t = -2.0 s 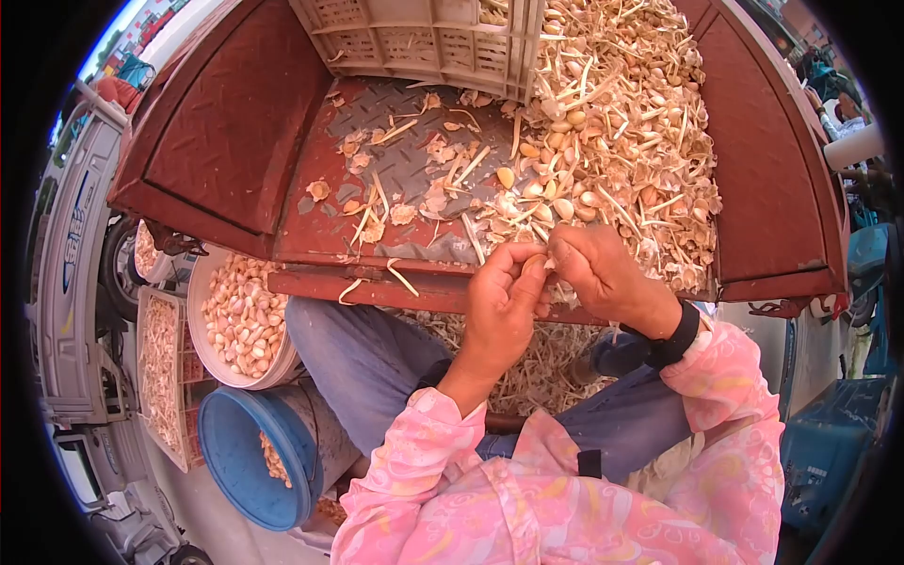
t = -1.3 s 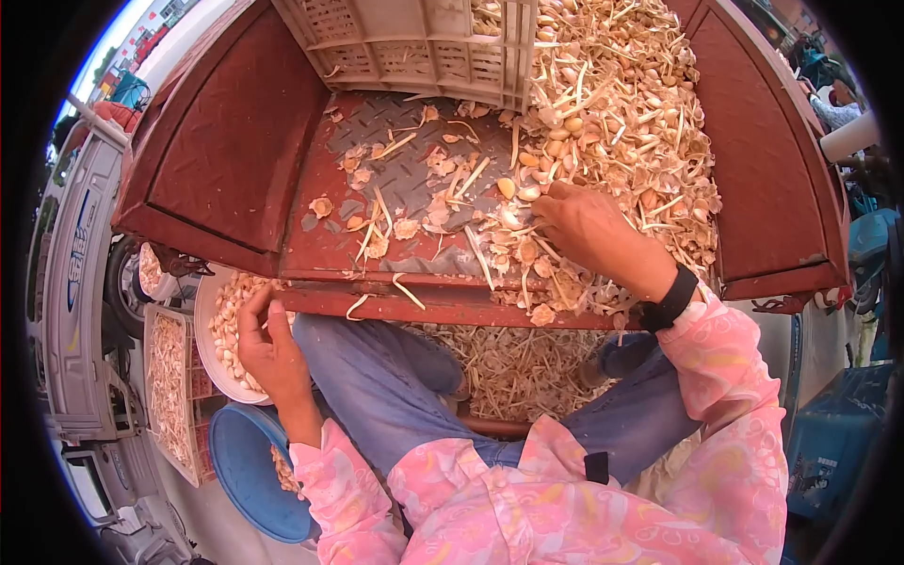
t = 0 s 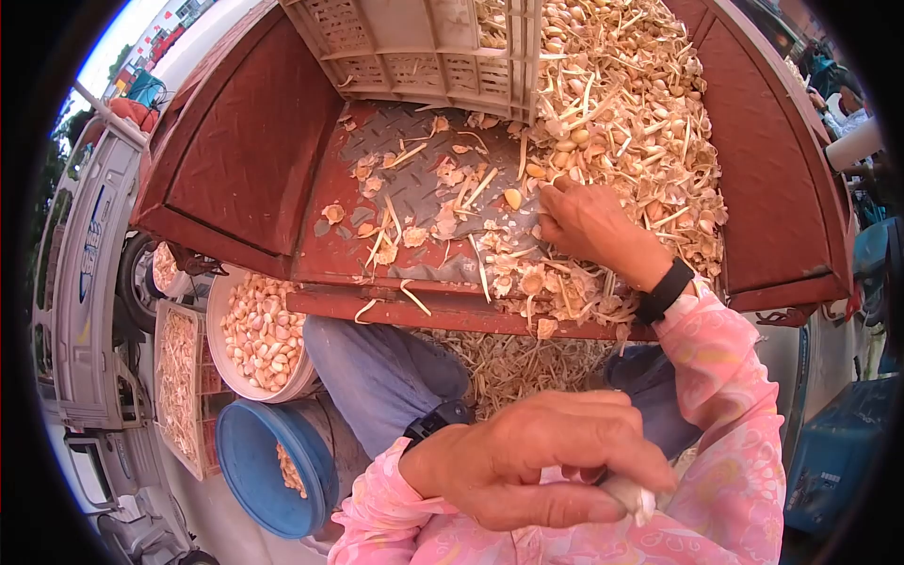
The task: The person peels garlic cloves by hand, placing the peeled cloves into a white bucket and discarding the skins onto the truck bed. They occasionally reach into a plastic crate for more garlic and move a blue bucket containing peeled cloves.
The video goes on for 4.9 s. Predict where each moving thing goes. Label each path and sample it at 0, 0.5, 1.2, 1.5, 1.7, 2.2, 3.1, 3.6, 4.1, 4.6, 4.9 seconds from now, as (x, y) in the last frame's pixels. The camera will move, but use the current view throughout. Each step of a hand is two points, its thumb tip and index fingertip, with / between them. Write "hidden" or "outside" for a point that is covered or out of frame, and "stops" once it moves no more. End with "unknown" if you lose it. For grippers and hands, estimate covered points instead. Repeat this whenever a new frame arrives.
yellowish garlic clove: (511, 198) (511, 198) (511, 198) (511, 198) (511, 198) (511, 198) (511, 198) (518, 227) (525, 258) (503, 276) (503, 267)
white garlic clove: (631, 499) (507, 469) (345, 395) hidden hidden hidden hidden hidden hidden hidden hidden
pale garlic clove: hidden hidden hidden hidden hidden (589, 249) (477, 322) hidden hidden hidden hidden
left hand: (611, 507)/(656, 467) outside (341, 420)/(349, 363) (283, 316)/(275, 298) (465, 288)/(462, 262) (600, 283)/(578, 284) (457, 279)/(484, 274) (257, 312)/(254, 298) (510, 264)/(515, 248) (480, 245)/(495, 248) (479, 243)/(493, 243)
right hand: (551, 214)/(559, 206) (591, 199)/(572, 192) (582, 210)/(583, 215) (572, 245)/(582, 232) (572, 248)/(583, 246) (588, 249)/(579, 249) (536, 253)/(534, 232) (520, 220)/(524, 210) (543, 268)/(541, 256) (554, 214)/(548, 199) (526, 187)/(529, 177)

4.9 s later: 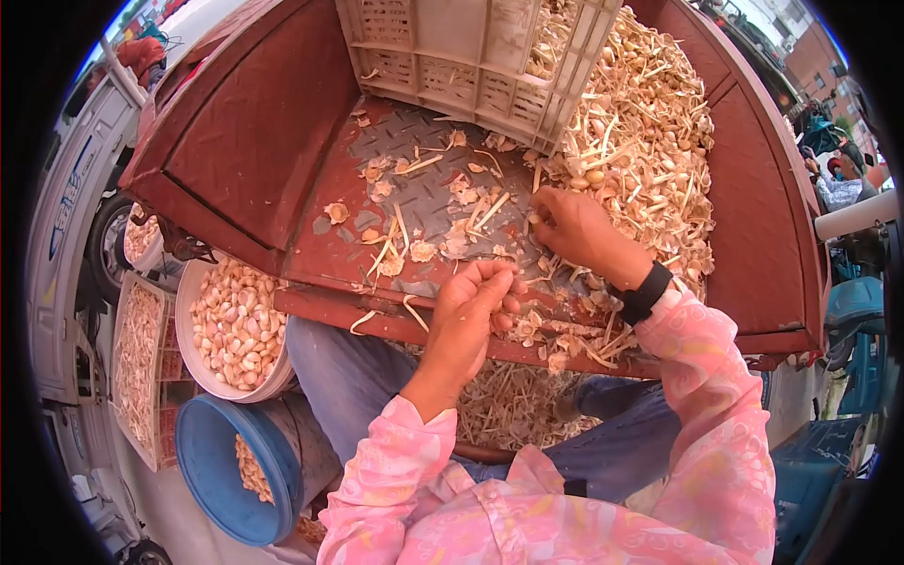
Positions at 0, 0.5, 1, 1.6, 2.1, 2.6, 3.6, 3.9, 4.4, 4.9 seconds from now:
yellowish garlic clove: (505, 293) (505, 278) (544, 285) (540, 325) (243, 416) hidden hidden hidden hidden hidden
small tan garlic clove: hidden hidden hidden hidden hidden hidden hidden (570, 284) (303, 498) hidden
left hand: (500, 270)/(511, 271) (481, 247)/(522, 252) (540, 293)/(545, 283) (550, 337)/(553, 327) (232, 440)/(244, 415) (209, 523)/(219, 506) (548, 281)/(548, 263) (569, 299)/(568, 280) (293, 502)/(298, 486) (252, 529)/(252, 536)
right hand: (540, 218)/(543, 209) (589, 190)/(586, 176) (550, 304)/(563, 284) (563, 348)/(576, 325) (584, 302)/(582, 302) (585, 294)/(581, 287) (576, 273)/(567, 263) (575, 277)/(576, 290) (581, 263)/(577, 255) (573, 271)/(571, 264)

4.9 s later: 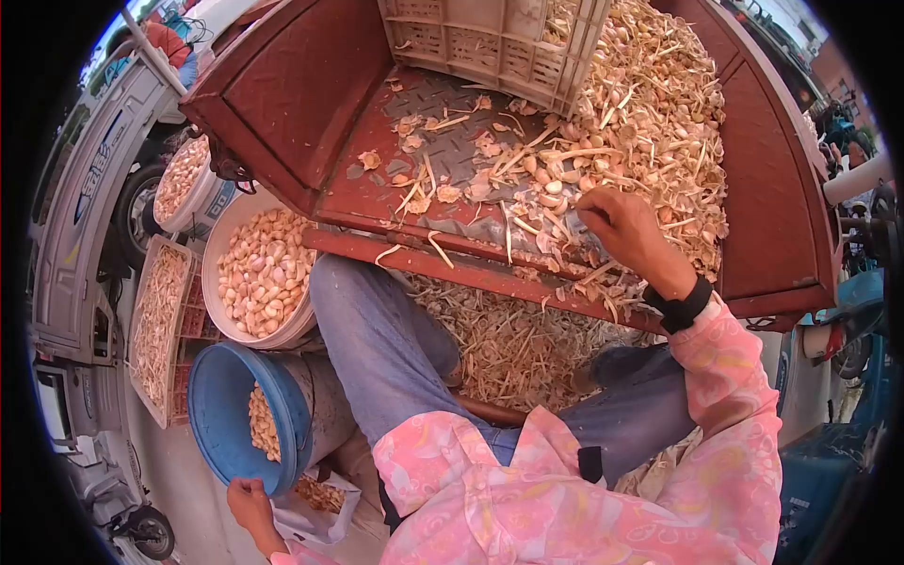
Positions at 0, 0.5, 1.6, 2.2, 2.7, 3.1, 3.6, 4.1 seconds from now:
yellow garlic clove: hidden hidden (557, 259) (552, 242) (548, 227) (558, 239) (494, 252) hidden
left hand: (253, 478)/(252, 486) (505, 174)/(499, 158) (562, 271)/(562, 258) (529, 190)/(525, 180) (542, 214)/(551, 222) (553, 229)/(553, 238) (480, 239)/(498, 242) (243, 400)/(239, 397)
right hand: (589, 213)/(587, 208) (547, 173)/(536, 160) (576, 236)/(581, 224) (545, 195)/(539, 178) (568, 253)/(566, 221) (571, 269)/(583, 251) (598, 208)/(600, 204) (580, 202)/(578, 192)

